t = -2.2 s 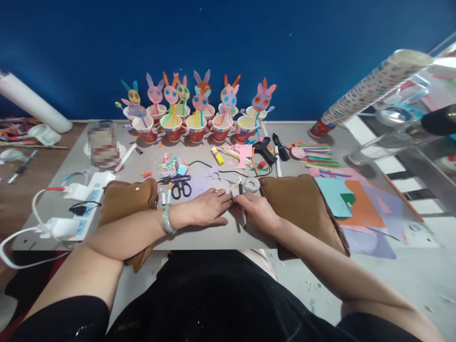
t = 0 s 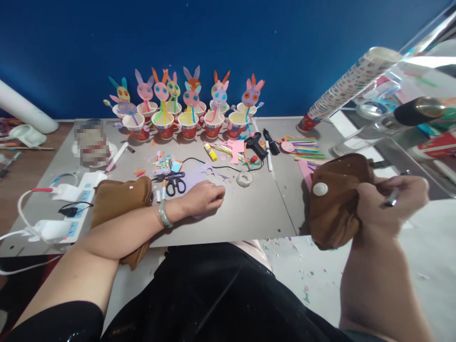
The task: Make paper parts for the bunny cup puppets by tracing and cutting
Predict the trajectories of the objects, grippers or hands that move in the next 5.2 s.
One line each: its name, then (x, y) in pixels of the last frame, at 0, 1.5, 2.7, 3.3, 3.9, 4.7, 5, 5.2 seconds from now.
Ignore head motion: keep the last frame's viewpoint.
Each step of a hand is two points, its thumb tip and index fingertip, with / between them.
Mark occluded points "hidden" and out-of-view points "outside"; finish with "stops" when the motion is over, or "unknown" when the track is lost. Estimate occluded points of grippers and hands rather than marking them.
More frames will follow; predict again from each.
black and clear pen: (390, 199) (239, 184) (242, 187) stops
large brown cushion: (338, 199) (294, 190) stops
left hand: (220, 199)/(218, 201) (218, 183)/(215, 187) (224, 184)/(221, 188) (220, 184)/(221, 188) stops
right hand: (359, 177)/(385, 182) (221, 180)/(225, 188) (224, 181)/(227, 190) (222, 184)/(225, 191) stops

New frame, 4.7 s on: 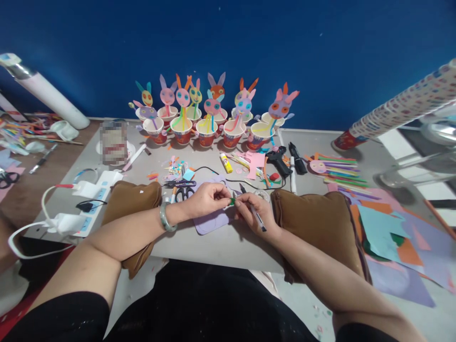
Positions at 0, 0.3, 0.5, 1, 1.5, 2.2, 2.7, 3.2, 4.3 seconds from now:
black and clear pen: (254, 210) (252, 211) (253, 210) (253, 211) (253, 213) (255, 214) (252, 214) (256, 212) (278, 194)
left hand: (232, 202)/(229, 203) (230, 204)/(230, 204) (231, 205)/(231, 203) (230, 205)/(228, 208) (227, 207)/(228, 209) (232, 203)/(233, 204) (242, 206)/(231, 210) (235, 203)/(230, 207) (227, 206)/(230, 205)
right hand: (232, 202)/(234, 205) (233, 203)/(234, 207) (233, 203)/(235, 207) (235, 203)/(235, 207) (233, 204)/(235, 209) (237, 205)/(237, 206) (241, 211)/(233, 210) (242, 204)/(238, 203) (268, 184)/(270, 182)

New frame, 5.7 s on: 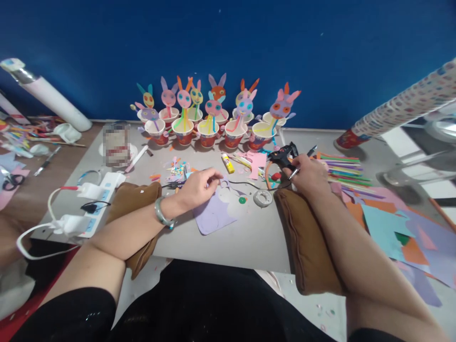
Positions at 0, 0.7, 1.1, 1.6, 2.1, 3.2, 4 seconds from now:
black and clear pen: (301, 165) (293, 167) stops
left hand: (217, 181)/(222, 179) (188, 141)/(189, 142) (190, 143)/(190, 144) (200, 152)/(200, 152) (221, 198)/(226, 200) (216, 210)/(218, 209) (215, 211)/(214, 211)

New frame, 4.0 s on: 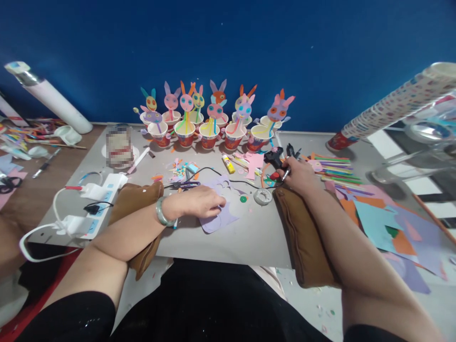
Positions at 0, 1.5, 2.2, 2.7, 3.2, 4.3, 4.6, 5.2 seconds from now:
black and clear pen: (289, 169) (270, 162) (285, 166) (269, 200) (265, 215) (256, 218) (260, 215) (280, 177)
lavender paper sheet with cutouts: (219, 216) (219, 216) (219, 216) (219, 216) (206, 184) (212, 186) stops
pink paper scrap: (255, 164) (255, 164) (252, 159) (247, 202) (241, 219) (233, 223) stops
left hand: (218, 210)/(217, 210) (216, 215)/(213, 213) (212, 231)/(211, 230) (210, 225)/(211, 224) (217, 218)/(215, 204) (215, 250)/(220, 243) (215, 248)/(217, 244) (213, 247)/(223, 238)
right hand: (279, 170)/(281, 167) (267, 165)/(261, 165) (272, 166)/(267, 161) (257, 197)/(252, 199) (255, 215)/(246, 214) (246, 217)/(247, 217) (257, 210)/(256, 215) (273, 171)/(275, 174)

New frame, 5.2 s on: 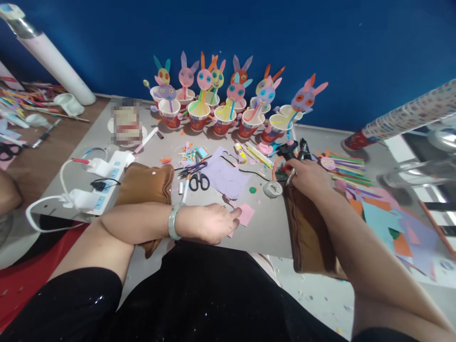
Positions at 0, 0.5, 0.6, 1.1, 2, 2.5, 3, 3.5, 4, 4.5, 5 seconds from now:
black and clear pen: (294, 171) (270, 205) (261, 206) (256, 200) (270, 200) (267, 194) (260, 200) stops
pink paper scrap: (244, 214) (243, 214) (241, 215) (233, 220) (249, 201) (248, 187) stops
small red disc: (286, 170) (252, 204) (247, 209) (245, 206) (255, 197) (252, 196) (246, 203) stops
left hand: (221, 233)/(231, 226) (214, 234)/(231, 226) (213, 234)/(232, 224) (232, 202)/(232, 205) (244, 188)/(240, 191) (241, 209)/(237, 211) unknown
right hand: (286, 165)/(288, 168) (256, 206)/(254, 203) (249, 212)/(248, 209) (246, 209)/(245, 207) (254, 201)/(255, 196) (252, 198)/(252, 196) (246, 209)/(246, 204) (249, 208)/(246, 202) (248, 209)/(247, 202) (247, 212)/(245, 203) (245, 208)/(245, 204)

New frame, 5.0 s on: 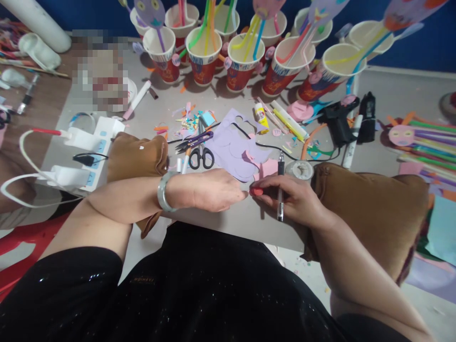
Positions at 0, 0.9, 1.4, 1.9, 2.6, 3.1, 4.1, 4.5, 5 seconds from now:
black and clear pen: (281, 187) (281, 190) (281, 190) (284, 188) (308, 182) (322, 185) (254, 234) (250, 226) (251, 226)
left hand: (227, 198)/(228, 201) (225, 197)/(230, 200) (239, 201)/(242, 200) (234, 202)/(260, 192) (231, 206)/(260, 194) (228, 201)/(261, 192) (230, 196)/(258, 194) stops
right hand: (256, 194)/(256, 189) (256, 195)/(257, 191) (258, 196)/(258, 191) (263, 195)/(260, 187) (289, 176)/(281, 174) (301, 173)/(282, 165) (248, 217)/(241, 211) (246, 211)/(242, 210) (247, 210)/(245, 214)

